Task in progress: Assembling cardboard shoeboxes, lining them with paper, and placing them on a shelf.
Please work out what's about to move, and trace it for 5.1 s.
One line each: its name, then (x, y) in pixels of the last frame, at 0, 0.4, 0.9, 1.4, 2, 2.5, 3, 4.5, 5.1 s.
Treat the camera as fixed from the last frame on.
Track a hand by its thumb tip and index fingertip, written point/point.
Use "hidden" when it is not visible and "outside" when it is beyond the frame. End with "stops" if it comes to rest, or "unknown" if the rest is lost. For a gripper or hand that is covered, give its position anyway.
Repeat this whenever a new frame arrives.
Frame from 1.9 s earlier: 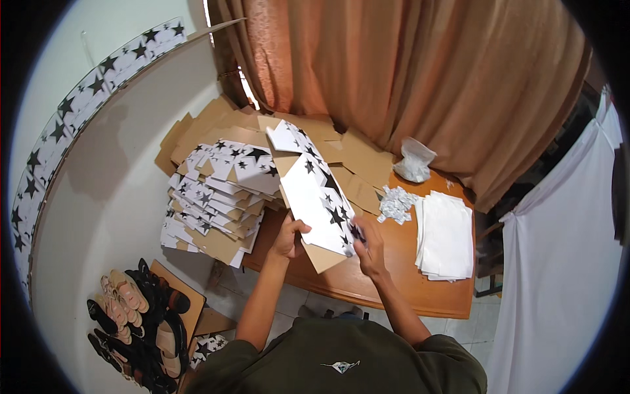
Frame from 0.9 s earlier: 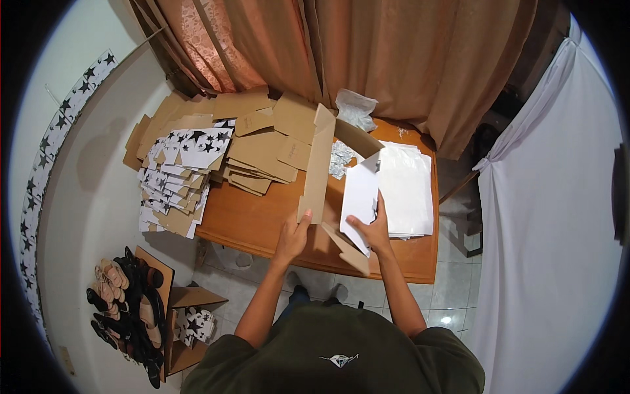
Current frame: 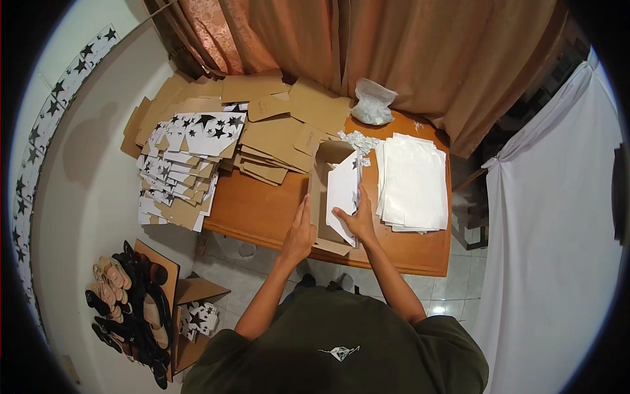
star-patterned shoebox: (335, 197) (332, 198) (339, 199) (338, 200) (358, 160) (363, 151) (359, 154) (340, 188) (334, 198)
left hand: (311, 224)/(307, 196) (323, 213)/(313, 191) (334, 214)/(323, 185) (336, 214)/(326, 179) (341, 187)/(339, 136) (354, 155)/(337, 120) (350, 156)/(343, 115) (343, 183)/(350, 155) (332, 201)/(342, 173)
right hand: (334, 211)/(361, 185) (330, 215)/(353, 192) (341, 211)/(362, 195) (340, 205)/(364, 183) (356, 163)/(387, 142) (372, 137)/(405, 122) (367, 146)/(403, 118) (359, 187)/(379, 170) (373, 185)/(374, 168)

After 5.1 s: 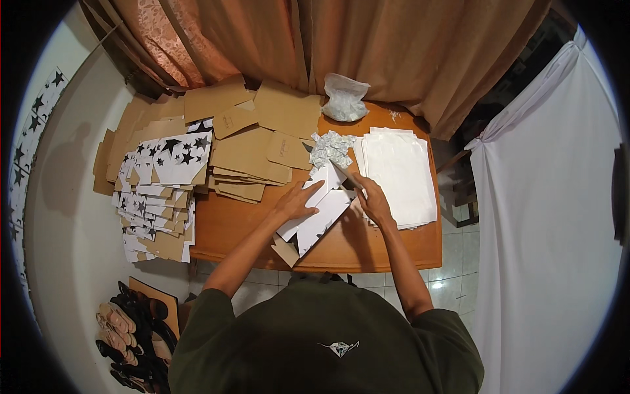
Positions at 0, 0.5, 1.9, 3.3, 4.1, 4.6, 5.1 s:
star-patterned shoebox: (317, 210) (317, 212) (320, 213) (328, 212) (325, 212) (326, 210) (324, 195)
left hand: (315, 212)/(322, 182) (314, 208)/(320, 191) (311, 211)/(319, 200) (305, 220)/(317, 208) (317, 231)/(326, 219) (322, 230)/(331, 214) (338, 217)/(305, 185)
right hand: (357, 191)/(355, 174) (348, 199)/(333, 187) (333, 225)/(336, 195) (322, 240)/(328, 228) (326, 235)/(336, 232) (332, 233)/(355, 211) (330, 229)/(349, 202)

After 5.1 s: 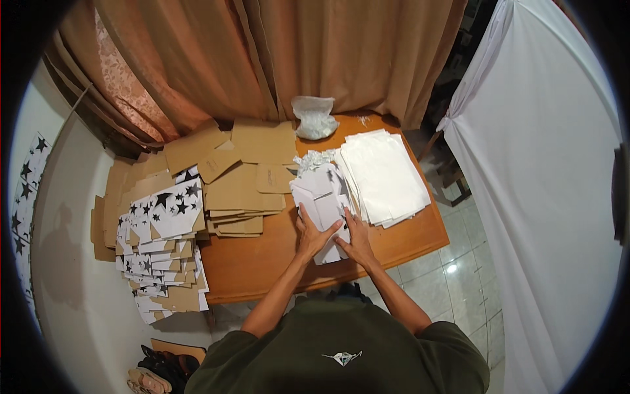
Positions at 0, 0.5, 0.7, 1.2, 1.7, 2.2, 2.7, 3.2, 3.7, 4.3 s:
star-patterned shoebox: (322, 209) (300, 142) (307, 136) (313, 179) (311, 216) (306, 215) (291, 180) stops
white lining paper sheet: (385, 176) (385, 176) (385, 176) (385, 176) (385, 176) (385, 176) (385, 176) (385, 176) (382, 175) (386, 121)
left hand: (340, 225)/(301, 205) (292, 199)/(288, 176) (298, 204)/(289, 180) (283, 235)/(259, 210) (295, 265)/(277, 248) (288, 259)/(278, 245) (317, 230)/(309, 216) (386, 205)/(383, 199) (384, 206)/(383, 196) (356, 136)/(360, 136)
right hand: (336, 239)/(347, 209) (372, 174)/(375, 163) (384, 162)/(354, 158) (372, 203)/(365, 183) (354, 237)/(356, 214) (352, 237)/(352, 217) (371, 223)/(377, 205) (403, 210)/(403, 192) (393, 205)/(389, 189) (422, 147)/(414, 139)

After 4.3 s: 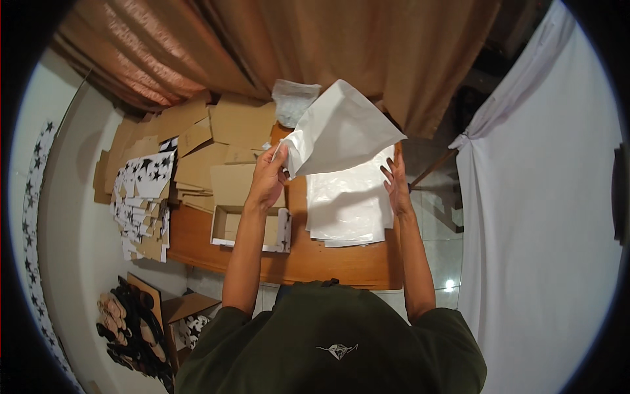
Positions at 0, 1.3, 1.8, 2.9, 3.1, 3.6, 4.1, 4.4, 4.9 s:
white lining paper sheet: (340, 131) (250, 220) (258, 224) (268, 236) (265, 235) (261, 234) (249, 230) stops
left hand: (284, 147)/(298, 145) (217, 226)/(213, 219) (251, 234)/(254, 217) (250, 243)/(264, 217) (249, 246)/(263, 217) (254, 244)/(259, 221) (276, 143)/(277, 139) (287, 161)/(289, 157) (287, 146)/(288, 142)
right hand: (393, 171)/(397, 155) (300, 214)/(315, 197) (269, 234)/(270, 217) (282, 234)/(274, 218) (282, 235)/(271, 218) (272, 234)/(269, 220) (286, 147)/(288, 139) (298, 163)/(295, 155) (290, 144)/(294, 140)

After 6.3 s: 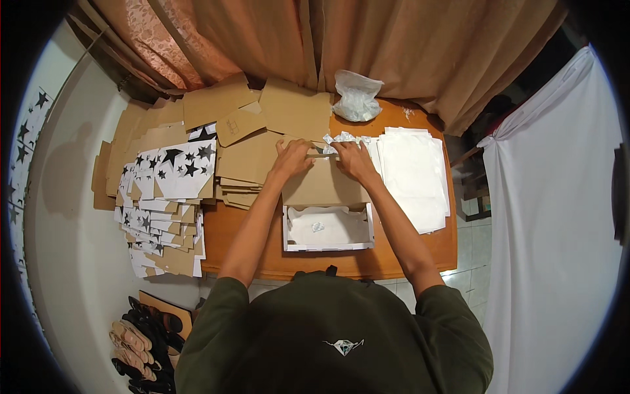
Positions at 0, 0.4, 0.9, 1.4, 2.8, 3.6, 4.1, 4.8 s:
star-patterned shoebox: (327, 205) (328, 218) (327, 219) (326, 216) (326, 210) stops
left hand: (313, 158)/(313, 145) (315, 186)/(313, 182) (312, 240)/(319, 230) (305, 244)/(316, 232) (310, 234)/(318, 223) (310, 236)/(321, 224) (322, 236)/(323, 227) (323, 236)/(322, 226)
right hand: (340, 162)/(336, 146) (344, 187)/(343, 183) (340, 238)/(338, 231) (344, 241)/(337, 233) (339, 248)/(338, 232) (336, 245)/(339, 235) (337, 238)/(338, 228) (339, 233)/(339, 222)

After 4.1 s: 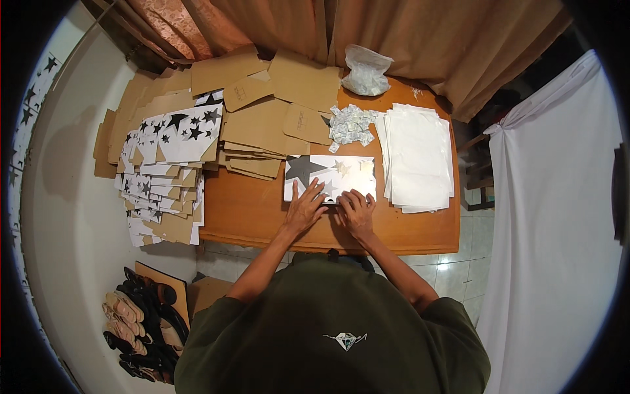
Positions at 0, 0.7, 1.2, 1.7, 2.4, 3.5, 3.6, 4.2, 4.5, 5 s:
star-patterned shoebox: (330, 180) (328, 181) (325, 181) (323, 189) (295, 251) outside outside hidden hidden hidden
left hand: (323, 206)/(324, 197) (324, 207)/(323, 196) (355, 215)/(346, 212) (368, 222)/(331, 217) (318, 274)/(280, 282) outside outside unknown
right hand: (339, 210)/(339, 198) (341, 204)/(341, 193) (367, 160)/(364, 150) (364, 182)/(360, 151) (326, 243)/(303, 217) outside outside unknown

